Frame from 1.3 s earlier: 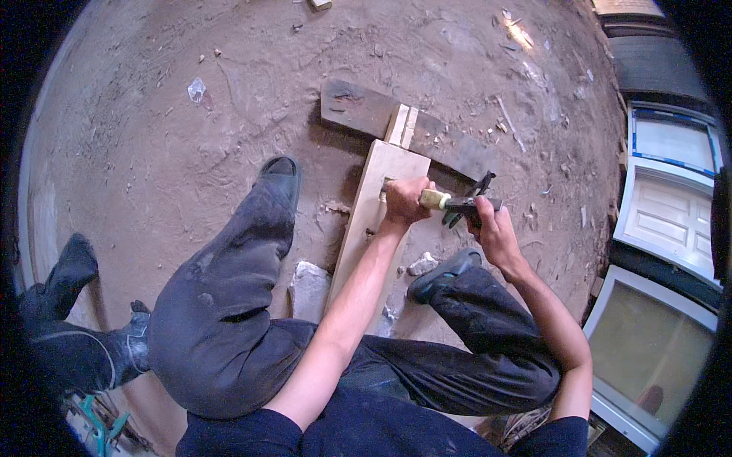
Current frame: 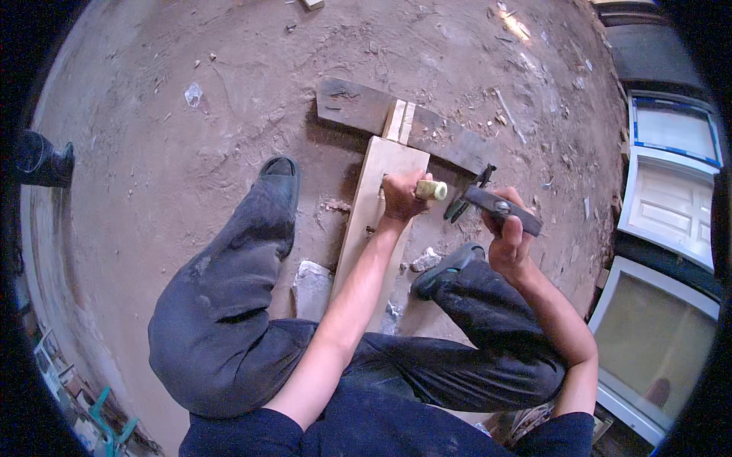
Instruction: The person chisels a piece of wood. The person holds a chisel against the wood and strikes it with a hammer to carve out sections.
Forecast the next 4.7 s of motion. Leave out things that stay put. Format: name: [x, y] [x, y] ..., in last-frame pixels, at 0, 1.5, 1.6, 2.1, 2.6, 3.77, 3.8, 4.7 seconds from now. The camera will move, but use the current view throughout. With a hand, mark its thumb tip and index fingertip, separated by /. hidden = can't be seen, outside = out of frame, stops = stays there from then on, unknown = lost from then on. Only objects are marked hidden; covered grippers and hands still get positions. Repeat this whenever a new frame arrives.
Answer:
hammer with dark wooden handle: [501, 215] [485, 216] [490, 218] [493, 225] [494, 231] [477, 139] [469, 140] [474, 150]
right hand: [501, 208]/[488, 207] [507, 200]/[459, 200] [509, 204]/[462, 206] [524, 179]/[474, 165] [528, 174]/[476, 189] [490, 147]/[499, 142] [482, 146]/[492, 143] [484, 148]/[494, 140]

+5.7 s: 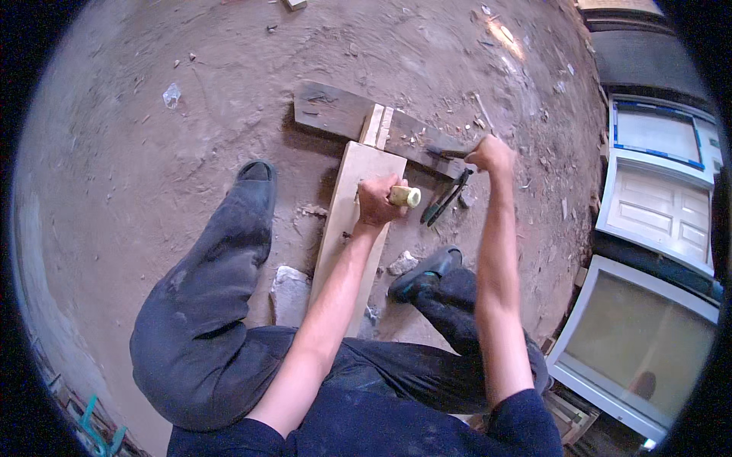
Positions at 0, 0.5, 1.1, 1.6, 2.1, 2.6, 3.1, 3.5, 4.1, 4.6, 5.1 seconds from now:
chisel with pale yellow handle: [396, 195] [385, 190] [398, 188] [397, 188] [397, 188] [393, 186] [391, 185] [389, 184] [390, 186] [383, 186] [375, 182]
hammer with dark wooden handle: [459, 154] [494, 135] [515, 191] [461, 209] [478, 206] [470, 197] [467, 197] [490, 186] [502, 217] [442, 204] [445, 186]
left hand: [407, 185]/[394, 194] [397, 180]/[384, 190] [407, 179]/[394, 187] [405, 179]/[393, 188] [405, 183]/[395, 189] [403, 179]/[390, 187] [400, 180]/[387, 187] [399, 180]/[388, 185] [399, 181]/[388, 186] [393, 180]/[381, 186] [385, 177]/[371, 183]
right hand: [476, 158]/[483, 156] [515, 149]/[517, 145] [489, 208]/[497, 226] [449, 223]/[460, 237] [456, 212]/[468, 232] [454, 204]/[466, 219] [456, 206]/[471, 221] [468, 200]/[475, 221] [469, 200]/[471, 217] [442, 218]/[454, 224] [443, 203]/[447, 208]

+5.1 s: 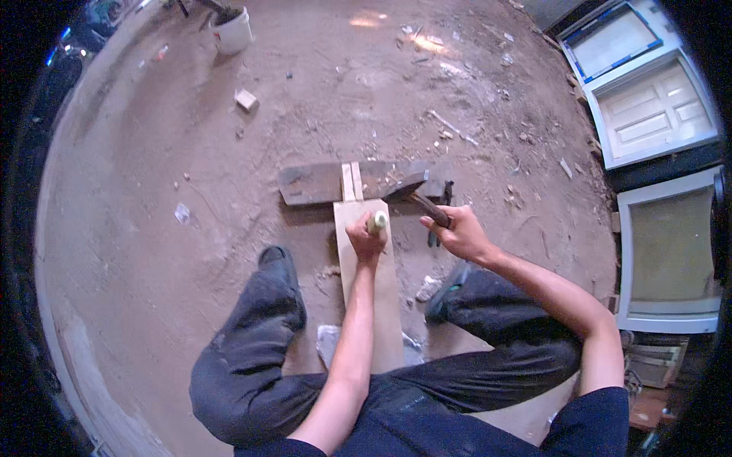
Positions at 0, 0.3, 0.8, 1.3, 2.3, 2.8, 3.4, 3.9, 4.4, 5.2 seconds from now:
chisel with pale yellow handle: [374, 225] [371, 224] [373, 219] [370, 222] [361, 223] [323, 217] [333, 222] [357, 227] [361, 226] [378, 227]
hammer with dark wooden handle: [426, 205] [414, 217] [416, 214] [406, 215] [389, 203] [400, 187] [389, 215] [387, 220] [405, 200] [405, 213]
left hand: [380, 218]/[372, 227] [377, 217]/[372, 223] [383, 211]/[377, 217] [382, 209]/[378, 216] [372, 215]/[367, 222] [337, 209]/[337, 216] [348, 216]/[348, 212] [372, 216]/[368, 223] [375, 218]/[368, 226] [390, 222]/[381, 227]
right hand: [428, 219]/[436, 222] [424, 232]/[439, 235] [424, 230]/[429, 217] [413, 226]/[414, 215] [389, 215]/[396, 210] [393, 198]/[396, 197] [384, 231]/[384, 219] [384, 234]/[393, 223] [394, 213]/[392, 203] [392, 218]/[391, 212]

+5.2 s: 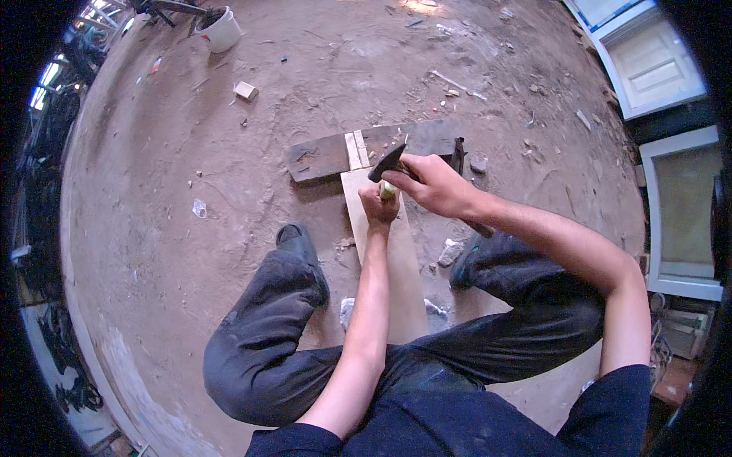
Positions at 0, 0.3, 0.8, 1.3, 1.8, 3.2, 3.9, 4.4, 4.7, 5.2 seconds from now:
chisel with pale yellow handle: [387, 191] [372, 187] [363, 187] [328, 192] [350, 171] [412, 186] [421, 185] [403, 187] stops
hammer with dark wooden handle: [406, 170] [413, 158] [394, 164] [387, 165] [414, 165] [461, 193] [469, 201] [469, 202] [478, 186] [479, 159]
left hand: [398, 183]/[390, 190] [383, 179]/[378, 188] [376, 178]/[373, 190] [339, 178]/[336, 188] [369, 161]/[368, 172] [425, 174]/[414, 182] [426, 183]/[421, 178] [412, 183]/[405, 186] [407, 180]/[401, 186] [405, 178]/[401, 185]
right hand: [392, 177]/[391, 172] [407, 169]/[408, 170] [389, 176]/[398, 175] [394, 176]/[394, 162] [425, 184]/[439, 182] [461, 205]/[468, 202] [473, 210]/[481, 204] [475, 209]/[483, 202] [471, 204]/[475, 202] [468, 177]/[473, 186]

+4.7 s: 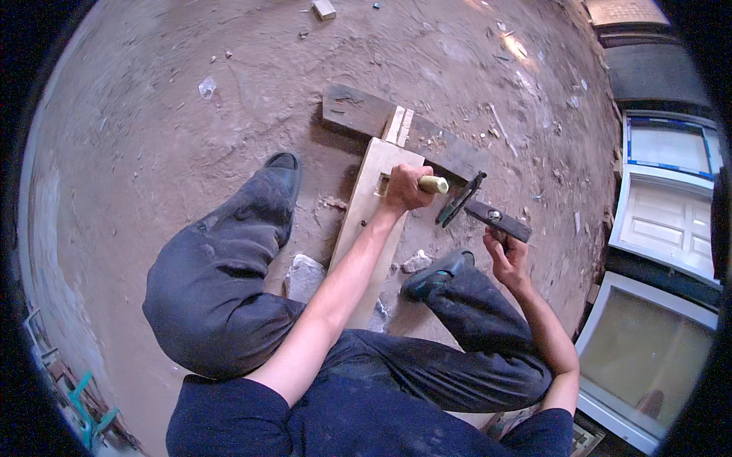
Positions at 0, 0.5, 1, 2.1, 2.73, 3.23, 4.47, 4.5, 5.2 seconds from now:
chisel with pale yellow handle: [422, 183] [422, 181] [418, 177] [420, 182] [422, 185] [420, 182] [395, 158] [397, 158] [405, 161]
hammer with dark wooden handle: [498, 227] [512, 207] [488, 201] [462, 202] [485, 204] [474, 202] [398, 236] [398, 236] [404, 237]
left hand: [433, 182]/[425, 184] [432, 179]/[424, 183] [431, 175]/[424, 177] [432, 182]/[423, 184] [431, 185]/[425, 185] [432, 182]/[424, 182] [412, 157]/[405, 164] [414, 159]/[406, 165] [421, 170]/[411, 169]
right hand: [484, 238]/[486, 238] [495, 215]/[492, 224] [472, 201]/[474, 209] [450, 208]/[454, 215] [466, 204]/[470, 223] [457, 209]/[464, 224] [423, 256]/[414, 245] [422, 256]/[414, 245] [418, 261]/[419, 262]

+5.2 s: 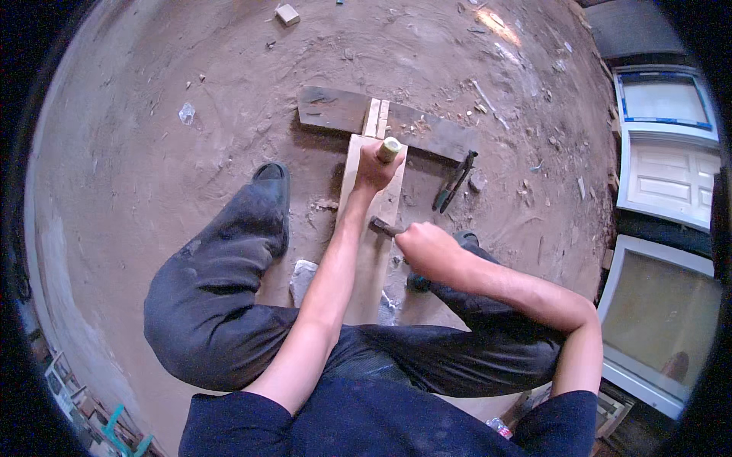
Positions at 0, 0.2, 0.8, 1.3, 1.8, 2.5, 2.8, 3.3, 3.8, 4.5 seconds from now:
chisel with pale yellow handle: [385, 154] [394, 161] [388, 155] [372, 138] [405, 163] [414, 176] [411, 173] [412, 176] [412, 172] [419, 181]
hammer with dark wooden handle: [392, 232] [389, 233] [433, 218] [474, 165] [475, 164] [506, 188] [494, 207] [469, 187] [505, 197] [508, 194]
left hand: [403, 160]/[393, 161] [408, 165]/[400, 161] [405, 157]/[395, 157] [396, 134]/[389, 148] [415, 158]/[408, 161] [424, 168]/[414, 173] [422, 166]/[411, 172] [425, 167]/[413, 173] [424, 167]/[412, 171] [427, 179]/[419, 178]
right hand: [410, 254]/[412, 255] [408, 252]/[410, 252] [458, 225]/[465, 220] [473, 188]/[474, 190] [469, 187]/[474, 195] [483, 200]/[494, 209] [468, 205]/[479, 223] [463, 200]/[477, 218] [477, 194]/[485, 217] [475, 194]/[482, 209]

